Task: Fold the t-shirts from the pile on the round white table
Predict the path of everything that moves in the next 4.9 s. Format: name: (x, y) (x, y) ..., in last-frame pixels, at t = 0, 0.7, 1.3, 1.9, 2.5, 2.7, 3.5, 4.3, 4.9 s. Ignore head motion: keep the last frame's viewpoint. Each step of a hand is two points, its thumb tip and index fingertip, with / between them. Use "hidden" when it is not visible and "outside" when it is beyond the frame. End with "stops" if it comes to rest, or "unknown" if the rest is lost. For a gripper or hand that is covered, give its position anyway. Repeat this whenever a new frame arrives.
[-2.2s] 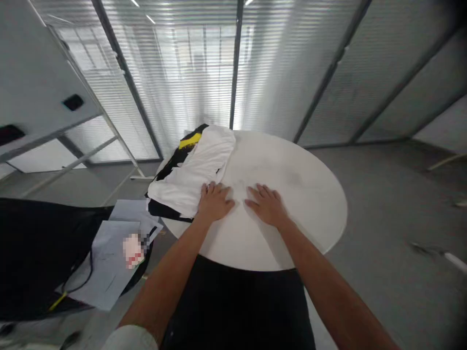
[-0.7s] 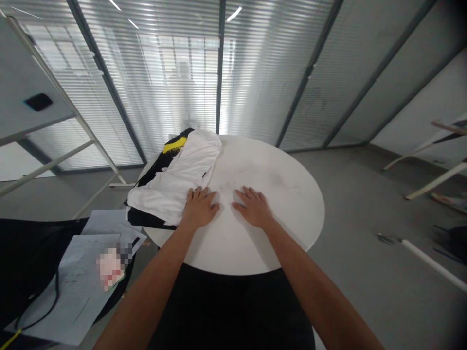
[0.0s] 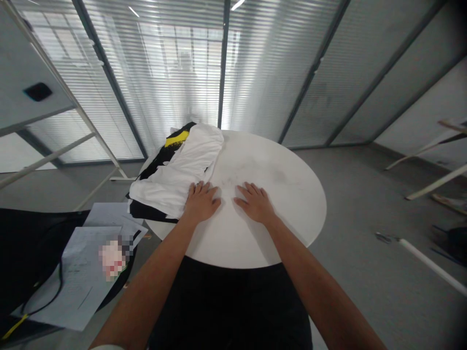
white t-shirt: (183, 171) (183, 171) (183, 171) (187, 161) (188, 167) (191, 167) (188, 169) (190, 173) (196, 171)
right hand: (236, 200)/(239, 187) (236, 200)/(238, 187) (236, 199)/(238, 187) (235, 183)/(232, 181) (230, 180)/(226, 178) (226, 186)/(223, 181) (230, 188)/(225, 181) (237, 180)/(233, 179) (245, 175)/(242, 179)

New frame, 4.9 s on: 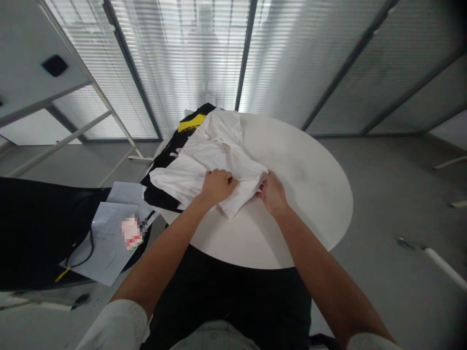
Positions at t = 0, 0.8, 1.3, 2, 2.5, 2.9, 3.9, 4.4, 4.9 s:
white t-shirt: (210, 164) (251, 179) (243, 183) (231, 202) (240, 198) (238, 197) (241, 192) stops
left hand: (233, 179)/(230, 184) (202, 181)/(199, 173) (192, 179)/(190, 180) (220, 149)/(224, 144) (220, 138)/(220, 141) unknown
right hand: (263, 172)/(259, 175) (315, 192)/(316, 190) (297, 206)/(294, 200) (252, 162)/(245, 155) (264, 152)/(261, 154) (305, 156)/(311, 147) (310, 157)/(313, 154) (318, 161)/(324, 154) (291, 153)/(292, 148)

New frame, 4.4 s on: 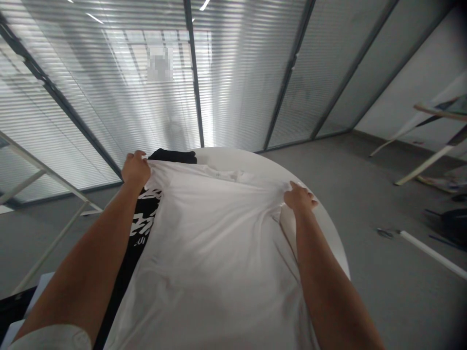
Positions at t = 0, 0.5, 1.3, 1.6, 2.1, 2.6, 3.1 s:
white t-shirt: (215, 253) (219, 252) (220, 266) (219, 271) (210, 266) stops
left hand: (146, 161)/(145, 157) (192, 178)/(194, 173) (193, 205)/(193, 194) (193, 211)/(194, 198) (166, 197)/(162, 188) (157, 199)/(151, 200) (150, 199)/(150, 199)
right hand: (289, 193)/(292, 182) (261, 188)/(260, 181) (244, 204)/(246, 192) (248, 204)/(250, 194) (231, 207)/(232, 197) stops

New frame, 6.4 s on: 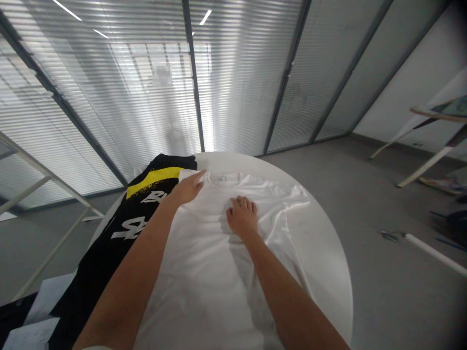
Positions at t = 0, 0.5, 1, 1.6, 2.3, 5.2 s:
white t-shirt: (215, 258) (217, 257) (218, 257) (221, 262) (230, 257) (232, 258)
left hand: (199, 180)/(201, 168) (194, 194)/(197, 184) (202, 195)/(202, 185) (208, 210)/(206, 198) stops
right hand: (231, 209)/(232, 199) (231, 209)/(232, 199) (231, 209)/(232, 199) (235, 207)/(233, 196) (288, 195)/(293, 190) (298, 192)/(303, 186)

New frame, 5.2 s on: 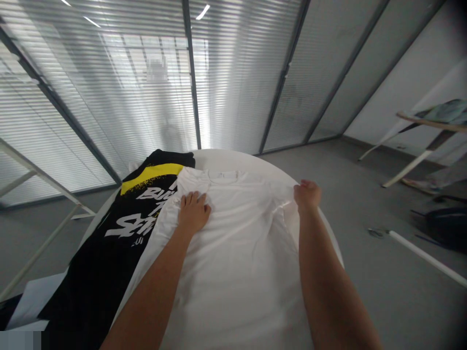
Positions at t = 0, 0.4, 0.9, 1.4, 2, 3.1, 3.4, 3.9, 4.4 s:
right hand: (296, 190)/(300, 184) (290, 196)/(298, 193) (297, 186)/(301, 174) unknown

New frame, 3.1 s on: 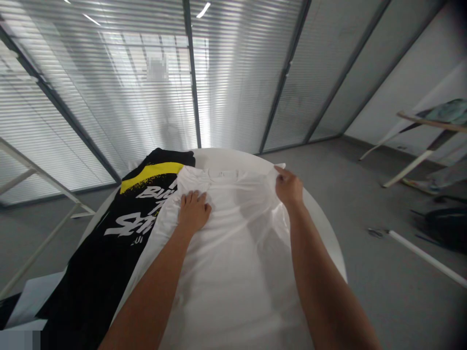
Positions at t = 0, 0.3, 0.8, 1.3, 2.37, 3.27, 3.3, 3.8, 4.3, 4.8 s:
white t-shirt: (230, 255) (228, 255) (227, 255) (227, 254) (228, 254) (228, 254) (228, 254) (227, 253) (217, 256) (215, 257)
right hand: (279, 178)/(273, 168) (257, 186)/(251, 182) (251, 195)/(251, 186) (253, 194)/(254, 186) (263, 192)/(259, 183) (264, 188)/(260, 182) (264, 188)/(260, 181) (254, 183)/(253, 175) unknown

